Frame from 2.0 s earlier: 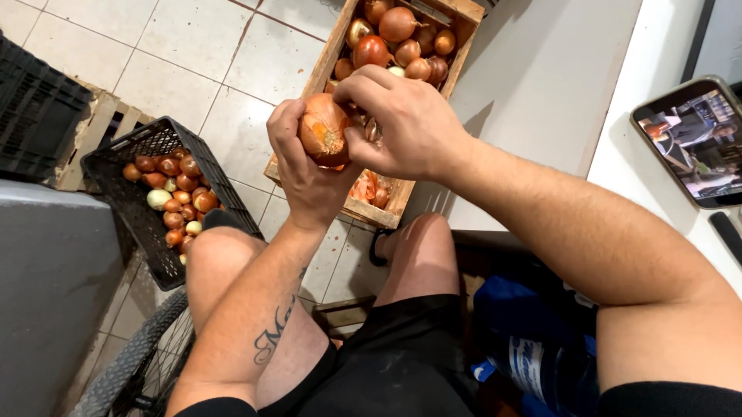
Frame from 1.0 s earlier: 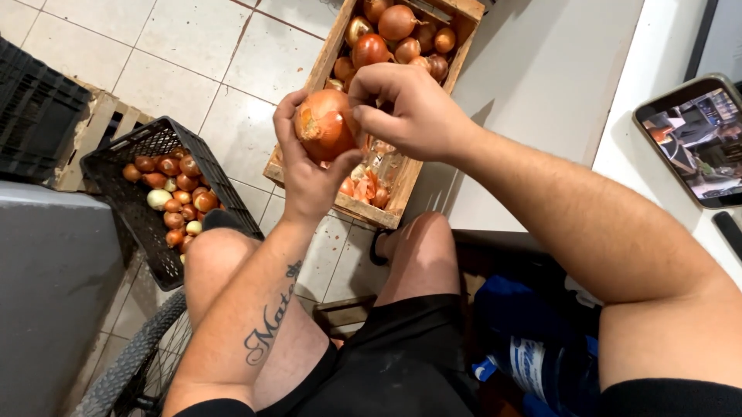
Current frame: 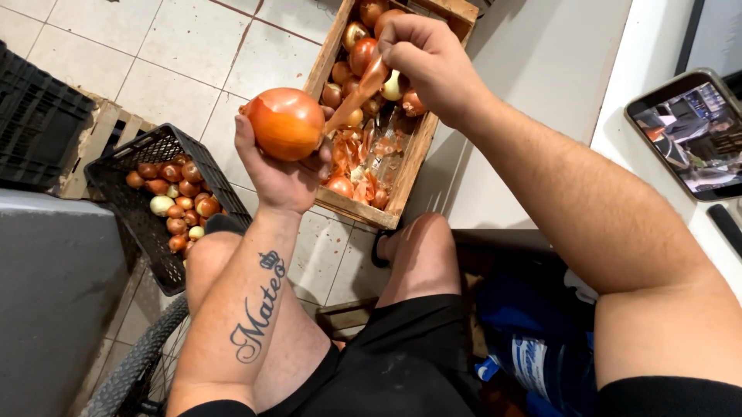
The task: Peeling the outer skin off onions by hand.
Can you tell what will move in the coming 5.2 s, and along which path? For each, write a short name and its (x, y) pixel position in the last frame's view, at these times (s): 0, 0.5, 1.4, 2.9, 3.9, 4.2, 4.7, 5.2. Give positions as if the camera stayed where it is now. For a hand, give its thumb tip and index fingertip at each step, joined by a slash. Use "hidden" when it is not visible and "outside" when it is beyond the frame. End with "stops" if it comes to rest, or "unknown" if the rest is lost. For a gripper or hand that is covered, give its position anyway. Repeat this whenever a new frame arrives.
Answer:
large brown onion: (285, 123) (308, 122) (328, 130) (339, 136) (328, 130) (325, 132) (325, 131) (330, 136)
left hand: (242, 121)/(322, 112) (307, 135)/(307, 95) (361, 149)/(314, 97) (361, 161)/(325, 105) (361, 149)/(311, 107) (360, 150)/(309, 107) (363, 148)/(308, 107) (367, 150)/(313, 111)
right hand: (389, 60)/(394, 66) (384, 77)/(377, 85) (334, 120)/(340, 113) (387, 69)/(395, 66) (345, 117)/(351, 108) (344, 128)/(352, 112) (345, 118)/(346, 110) (354, 111)/(357, 109)

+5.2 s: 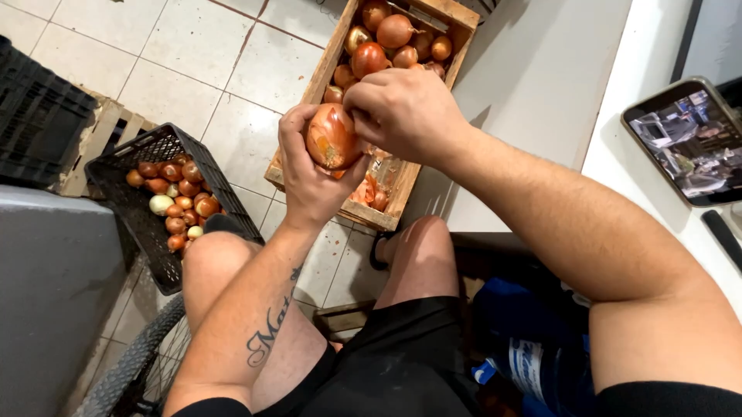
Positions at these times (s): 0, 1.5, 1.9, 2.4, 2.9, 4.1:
right hand: (356, 113)/(359, 111) (348, 111)/(357, 112) (350, 134)/(345, 126) (357, 132)/(360, 123) (386, 96)/(388, 94) (349, 121)/(351, 116)

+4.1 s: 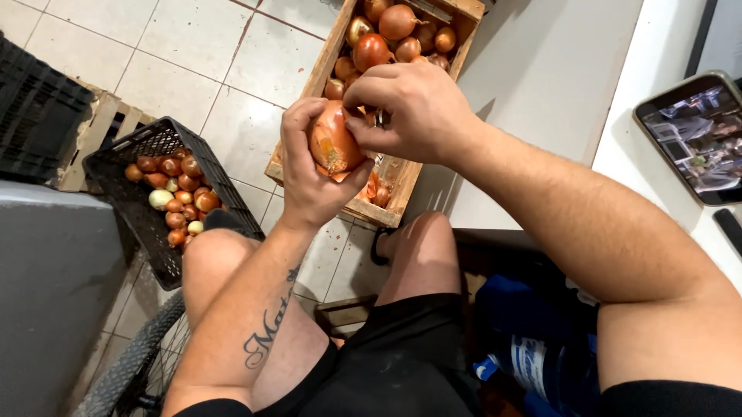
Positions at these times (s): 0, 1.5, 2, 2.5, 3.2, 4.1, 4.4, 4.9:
large brown onion: (336, 138) (339, 142) (329, 135) (335, 137) (342, 140) (322, 129) (304, 124) (307, 119)
left hand: (370, 159)/(322, 108) (369, 165)/(326, 112) (364, 151)/(316, 105) (364, 153)/(323, 108) (367, 165)/(326, 114) (317, 153)/(310, 97) (288, 143)/(325, 111) (287, 128)/(322, 107)
right hand: (352, 117)/(354, 112) (358, 120)/(356, 113) (353, 125)/(349, 119) (357, 123)/(361, 119) (385, 95)/(384, 91) (367, 75)/(396, 92) (386, 80)/(412, 85) (372, 90)/(392, 99)

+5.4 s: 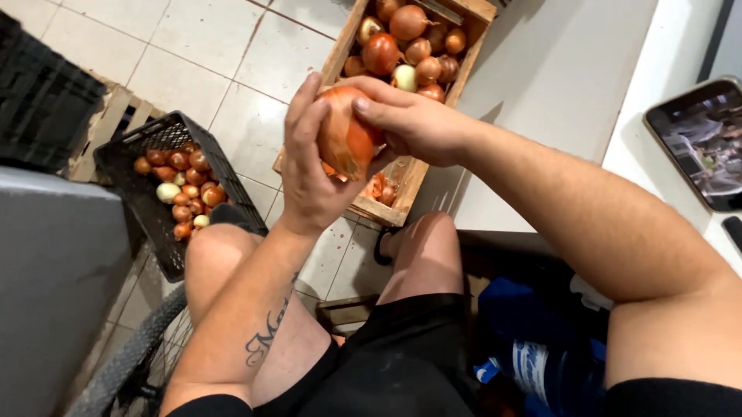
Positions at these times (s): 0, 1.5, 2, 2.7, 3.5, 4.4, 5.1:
large brown onion: (349, 130) (380, 107) (412, 92) (445, 116) (438, 114) (421, 132) (425, 131)
left hand: (390, 150)/(326, 98) (351, 119)/(356, 68) (367, 100)/(377, 58) (430, 127)/(436, 118) (403, 117)/(407, 118) (320, 85)/(327, 87) (396, 134)/(404, 92)
right hand: (357, 103)/(328, 86) (380, 63)/(372, 79) (424, 43)/(393, 68) (426, 169)/(437, 78) (425, 162)/(438, 70) (427, 182)/(417, 87) (411, 163)/(419, 90)

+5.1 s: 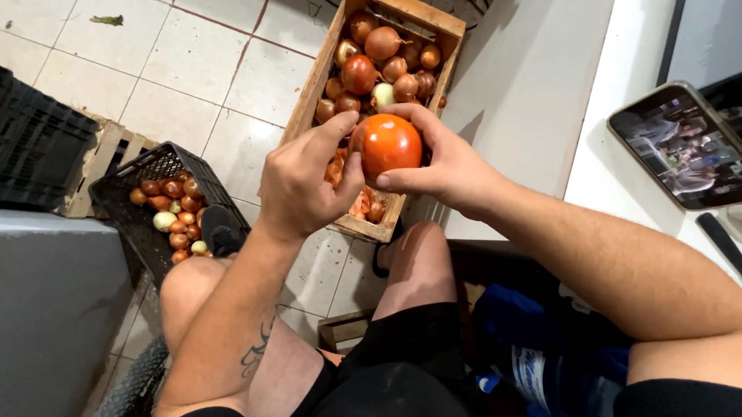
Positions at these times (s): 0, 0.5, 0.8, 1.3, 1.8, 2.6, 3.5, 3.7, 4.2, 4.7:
left hand: (357, 154)/(358, 115) (367, 158)/(361, 120) (342, 147)/(357, 120) (342, 149)/(360, 120) (358, 157)/(361, 120) (345, 147)/(357, 121) (366, 151)/(365, 152) (358, 142)/(358, 144) (357, 146)/(352, 150) (322, 135)/(324, 139)

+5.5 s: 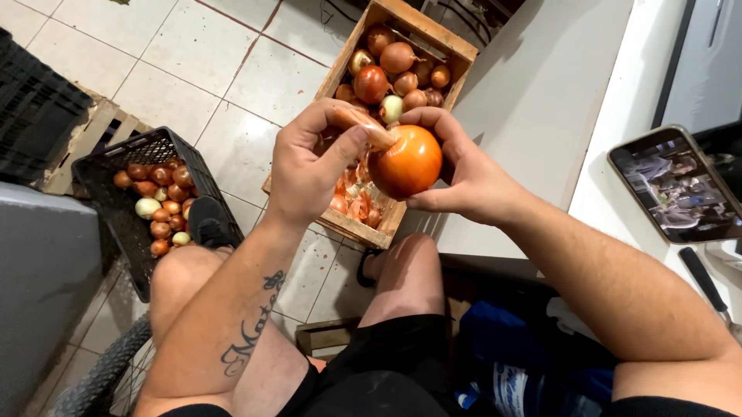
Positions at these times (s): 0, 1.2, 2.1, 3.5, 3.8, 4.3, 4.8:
large brown onion: (405, 160) (415, 153) (415, 150) (422, 145) (418, 146) (418, 143) (416, 140)
left hand: (371, 126)/(374, 133) (387, 146)/(389, 116) (372, 153)/(393, 121) (416, 171)/(419, 163) (403, 163)/(411, 159) (407, 164)/(402, 165) (404, 179)/(409, 168)
right hand: (409, 205)/(404, 119) (427, 152)/(409, 118) (422, 154)/(418, 113) (446, 123)/(402, 155) (443, 125)/(406, 151) (444, 131)/(411, 122) (439, 126)/(413, 112)

